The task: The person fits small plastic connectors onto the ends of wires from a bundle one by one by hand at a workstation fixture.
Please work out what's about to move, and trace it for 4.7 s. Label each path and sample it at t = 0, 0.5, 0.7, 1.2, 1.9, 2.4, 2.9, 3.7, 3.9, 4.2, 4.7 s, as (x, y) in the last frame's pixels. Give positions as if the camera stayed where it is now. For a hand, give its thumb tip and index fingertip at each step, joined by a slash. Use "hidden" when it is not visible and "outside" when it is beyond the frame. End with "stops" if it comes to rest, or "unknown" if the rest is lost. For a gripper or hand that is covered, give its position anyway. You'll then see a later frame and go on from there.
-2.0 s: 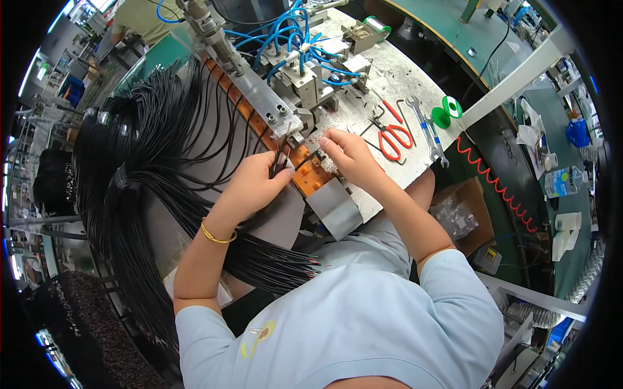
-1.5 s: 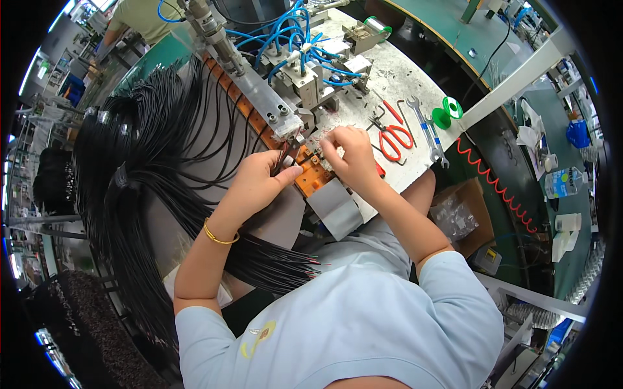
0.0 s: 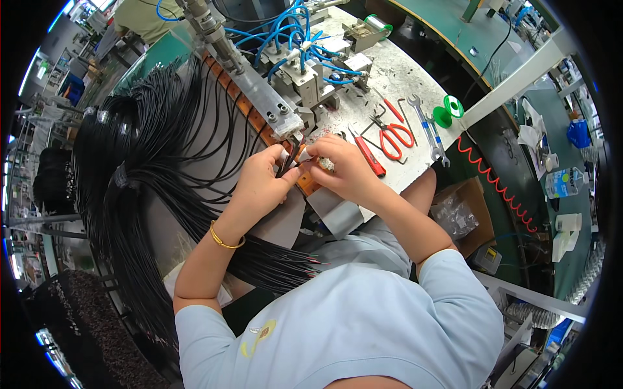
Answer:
small bunch of black wires: (286, 163) (275, 159) (273, 158) (276, 159) (282, 163) (278, 164) (271, 163) (284, 162) (285, 164) (286, 160) (290, 159)
right hand: (309, 170)/(311, 162) (308, 154)/(312, 158) (308, 154)/(312, 159) (310, 152)/(315, 155) (319, 144)/(330, 147) (310, 164)/(311, 158) (317, 146)/(319, 149) (319, 145)/(326, 151) (320, 145)/(326, 147) (311, 162)/(314, 158) (312, 164)/(309, 157)

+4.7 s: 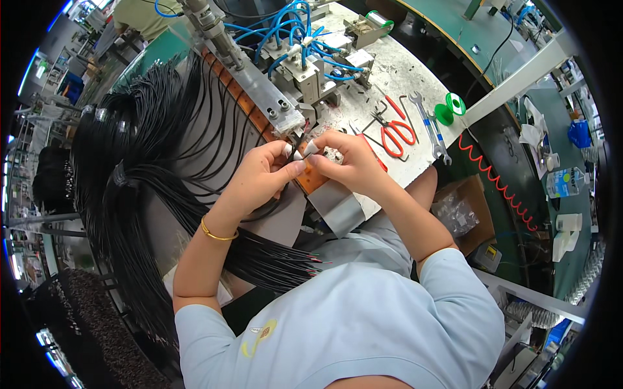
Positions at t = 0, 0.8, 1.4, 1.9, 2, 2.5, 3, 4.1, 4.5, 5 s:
small bunch of black wires: (291, 156) (287, 150) (282, 158) (291, 158) (291, 158) (291, 159) (283, 158) (284, 167) (284, 158) (288, 163)
left hand: (303, 165)/(300, 167) (302, 155)/(301, 161) (301, 160)/(295, 169) (306, 166)/(297, 174) (306, 164)/(299, 171) (306, 166)/(301, 169) (294, 155)/(284, 155) (285, 171)/(278, 165) (299, 162)/(292, 170) (301, 163)/(295, 169)
right hand: (313, 161)/(310, 154) (314, 144)/(316, 150) (318, 142)/(326, 149) (315, 160)/(314, 154) (315, 164)/(314, 157) (310, 156)/(313, 155) (320, 141)/(325, 147) (318, 142)/(325, 147) (322, 140)/(329, 140) (307, 162)/(311, 156)

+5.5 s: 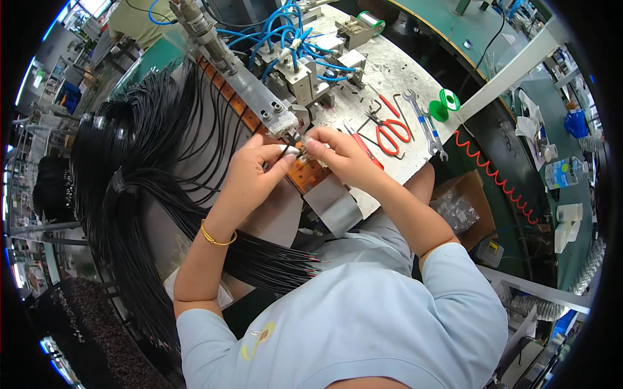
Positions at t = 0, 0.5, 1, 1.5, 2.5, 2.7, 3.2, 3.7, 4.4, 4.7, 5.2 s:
small bunch of black wires: (277, 159) (277, 161) (278, 165) (282, 165) (275, 169) (279, 170) (283, 171) (280, 162) (276, 160) (280, 166) (284, 164)
left hand: (289, 155)/(284, 157) (289, 166)/(283, 165) (281, 170)/(274, 165) (297, 170)/(293, 171) (288, 173)/(281, 173) (293, 179)/(283, 175) (303, 176)/(292, 180) (292, 168)/(284, 177) (286, 166)/(279, 165) (290, 168)/(280, 167) (293, 169)/(289, 172)
right hand: (307, 148)/(306, 152) (315, 143)/(319, 146) (314, 146)/(321, 151) (306, 162)/(307, 158) (315, 142)/(320, 146) (312, 140)/(319, 150) (316, 139)/(320, 142) (303, 161)/(306, 156) (311, 147)/(314, 153) (314, 142)/(322, 150) (305, 153)/(309, 149)

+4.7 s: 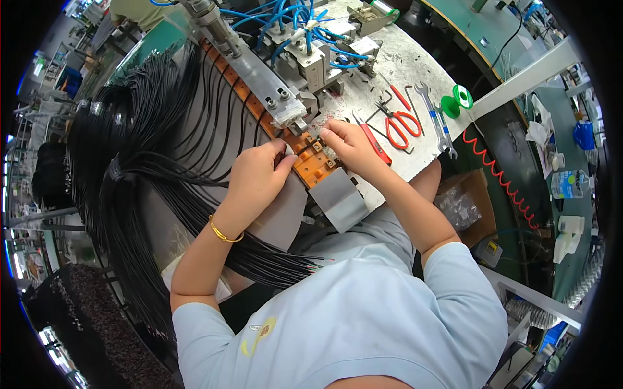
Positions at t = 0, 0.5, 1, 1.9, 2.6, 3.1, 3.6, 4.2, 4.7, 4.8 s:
small bunch of black wires: (284, 156) (289, 154) (294, 155) (283, 157) (294, 153) (299, 153) (292, 155) (273, 167) stops
left hand: (294, 159)/(284, 158) (297, 161)/(293, 163) (298, 161)/(294, 161) (294, 161)/(281, 158) (300, 160)/(299, 160) (302, 163)/(302, 161) (292, 163)/(288, 161) (199, 163)/(193, 163) (304, 284)/(302, 260) (293, 270)/(293, 247)
right hand: (320, 132)/(329, 141) (311, 145)/(316, 140) (308, 157)/(309, 151) (319, 134)/(326, 136) (315, 156)/(314, 147) (316, 146)/(320, 144) (322, 135)/(331, 138) (320, 132)/(328, 135) (332, 125)/(332, 137) (416, 261)/(395, 258)

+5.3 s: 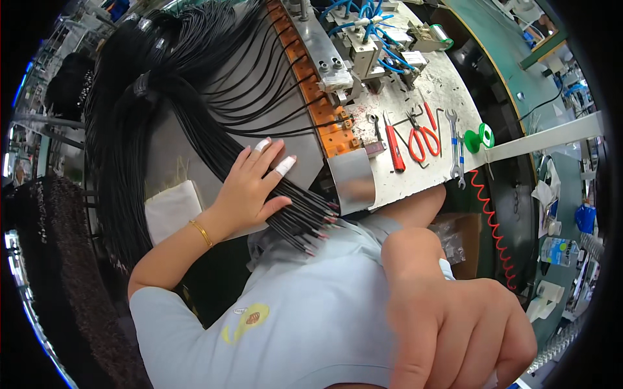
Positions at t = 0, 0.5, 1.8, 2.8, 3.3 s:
thick bunch of black wires: (285, 206) (293, 208) (303, 109) (320, 103) (318, 116)
left hand: (291, 207)/(287, 163) (281, 215)/(304, 182) (323, 126)/(315, 136) (335, 125)/(325, 125) (319, 124)/(307, 117)
right hand: (510, 384)/(478, 373) outside/(472, 376) (330, 121)/(331, 119) (350, 120)/(351, 119) (351, 121)/(354, 127)

